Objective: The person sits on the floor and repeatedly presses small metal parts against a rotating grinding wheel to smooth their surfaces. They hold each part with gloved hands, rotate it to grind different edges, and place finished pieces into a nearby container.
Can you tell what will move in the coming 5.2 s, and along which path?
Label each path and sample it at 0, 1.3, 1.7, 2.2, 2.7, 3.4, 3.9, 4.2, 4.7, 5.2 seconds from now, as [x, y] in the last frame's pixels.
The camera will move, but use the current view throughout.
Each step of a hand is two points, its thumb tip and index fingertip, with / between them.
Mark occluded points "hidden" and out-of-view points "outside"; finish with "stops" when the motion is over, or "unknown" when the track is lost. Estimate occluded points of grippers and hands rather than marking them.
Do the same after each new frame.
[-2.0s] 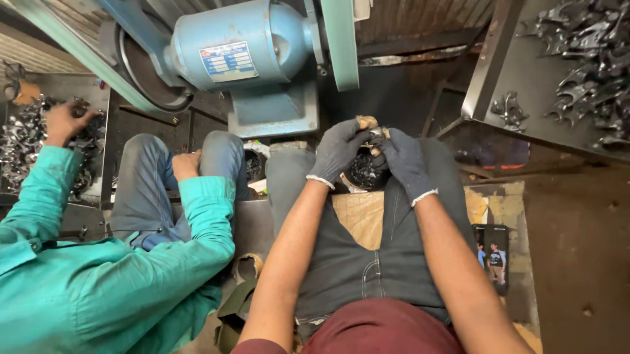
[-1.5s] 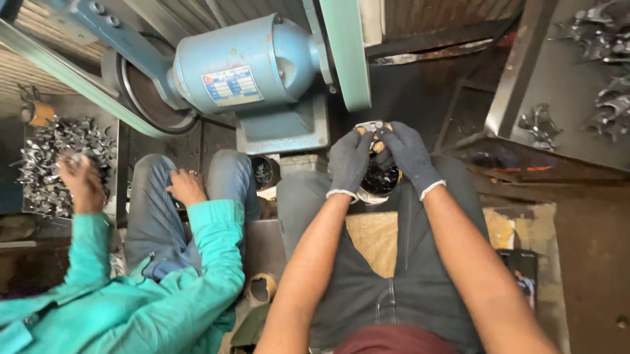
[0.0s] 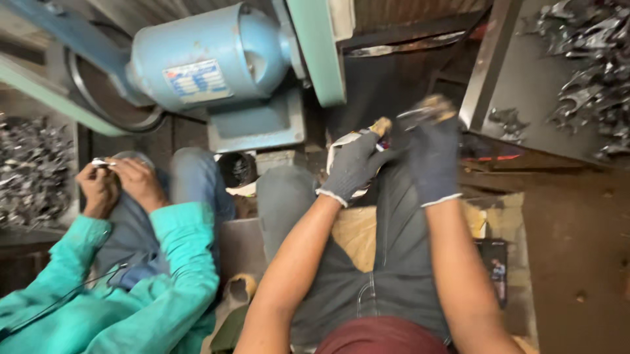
forked metal part: [417, 115] [340, 113] [349, 117] hidden hidden hidden hidden hidden hidden hidden
forked metal part: hidden hidden hidden hidden [464, 105] [365, 146] [360, 144] [352, 141] [344, 114] [351, 110]
left hand: [391, 154]/[380, 144] [339, 121]/[333, 130] [345, 123]/[341, 127] [336, 129]/[328, 136] [390, 149]/[379, 142] [362, 155]/[354, 149] [360, 150]/[350, 153] [352, 145]/[340, 149] [339, 119]/[337, 125] [347, 115]/[346, 122]
right hand: [420, 119]/[431, 101] [353, 118]/[350, 120] [361, 123]/[360, 125] [417, 110]/[419, 100] [465, 98]/[483, 78] [370, 151]/[371, 146] [366, 149]/[367, 138] [362, 149]/[367, 144] [353, 117]/[353, 116] [360, 114]/[359, 115]

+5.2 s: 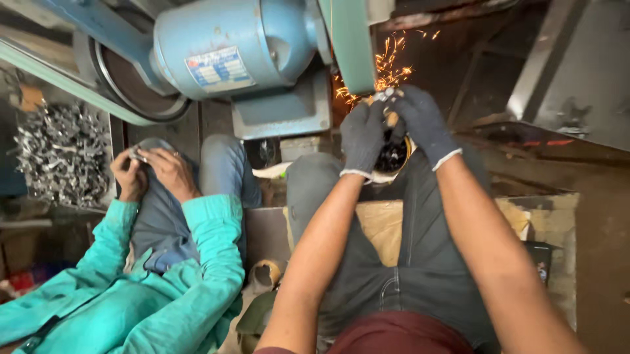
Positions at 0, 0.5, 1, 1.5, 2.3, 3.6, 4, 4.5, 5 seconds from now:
forked metal part: [384, 95] [397, 129] hidden hidden hidden hidden hidden hidden hidden
forked metal part: [571, 114] [571, 114] [579, 103] [403, 151] [378, 115] hidden hidden hidden hidden
forked metal part: hidden hidden hidden [577, 121] [577, 121] [582, 91] [512, 99] [408, 151] [382, 116]
left hand: [379, 101]/[378, 109] [390, 136]/[390, 120] [390, 156]/[387, 154] [402, 150]/[401, 142] [376, 119]/[367, 122] [411, 146]/[404, 142] [412, 150]/[409, 134] [394, 142]/[399, 131] [376, 123]/[371, 125]
right hand: [394, 100]/[393, 101] [404, 137]/[414, 136] [568, 111]/[600, 100] [412, 158]/[409, 140] [390, 117]/[391, 122] [581, 93]/[594, 77] [525, 89]/[528, 77] [412, 149]/[417, 140] [395, 123]/[393, 120]

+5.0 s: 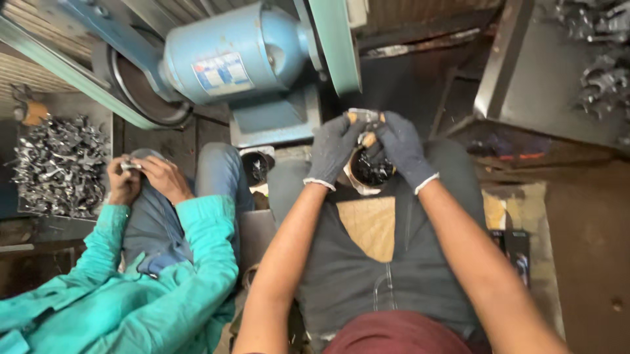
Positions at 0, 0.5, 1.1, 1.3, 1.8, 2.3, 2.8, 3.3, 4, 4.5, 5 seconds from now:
forked metal part: hidden hidden hidden hidden [523, 96] [407, 133] [384, 143] [381, 143] [358, 110] [361, 112] hidden
left hand: [361, 124]/[357, 128] [361, 113]/[357, 121] [368, 134]/[359, 135] [390, 147]/[384, 145] [378, 170]/[373, 167] [397, 155]/[402, 135] [373, 149]/[374, 134] [375, 149]/[371, 142] [354, 115]/[349, 121] [354, 120]/[351, 118] [385, 135]/[381, 135]
right hand: [377, 126]/[375, 125] [373, 115]/[374, 115] [523, 65]/[548, 51] [565, 70]/[596, 53] [513, 98]/[525, 84] [408, 138]/[415, 124] [389, 152]/[395, 140] [388, 149]/[389, 150] [370, 111]/[369, 113] [376, 119]/[382, 115] [561, 81]/[579, 80]

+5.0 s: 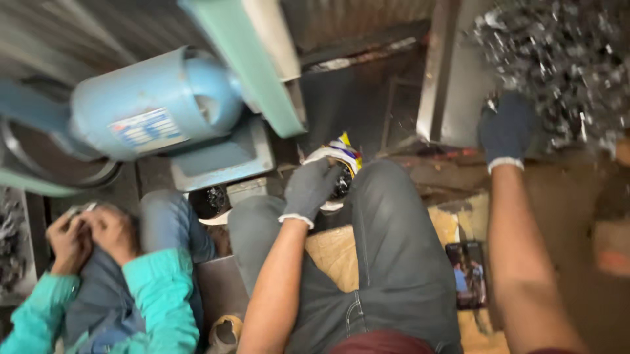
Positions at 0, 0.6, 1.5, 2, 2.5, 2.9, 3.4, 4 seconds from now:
forked metal part: [493, 102] [334, 171] [316, 156] [314, 140] [318, 156] hidden hidden hidden
forked metal part: hidden [487, 120] [487, 120] [487, 120] [487, 120] [487, 112] [350, 186] [350, 183]
left hand: [338, 167]/[334, 166] [331, 178]/[331, 178] [314, 161]/[310, 166] [313, 149]/[310, 157] [309, 162]/[305, 167] [341, 172]/[336, 171] [342, 188]/[339, 175] [339, 184]/[342, 170]
right hand: [489, 98]/[504, 96] [331, 177]/[333, 162] [328, 160]/[331, 160] [324, 143]/[324, 145] [352, 143]/[353, 134] [477, 114]/[495, 109] [358, 182]/[349, 164] [356, 185]/[354, 176]

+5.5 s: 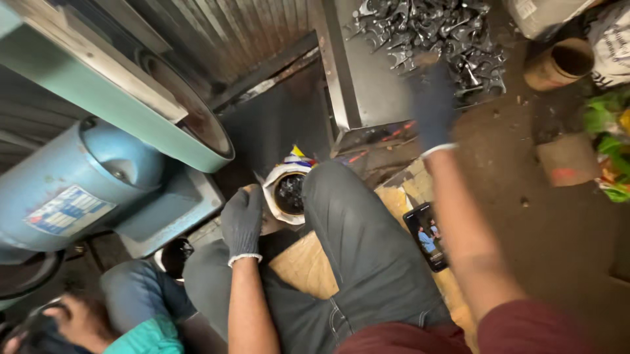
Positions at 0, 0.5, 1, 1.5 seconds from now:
forked metal part: hidden hidden [371, 90] [341, 133]
left hand: [257, 185]/[252, 195] [290, 191]/[281, 191] [292, 210]/[287, 208] [292, 194]/[291, 180]
right hand: [406, 75]/[423, 59] [411, 82]/[450, 63] [371, 74]/[391, 62] [348, 117]/[352, 99]

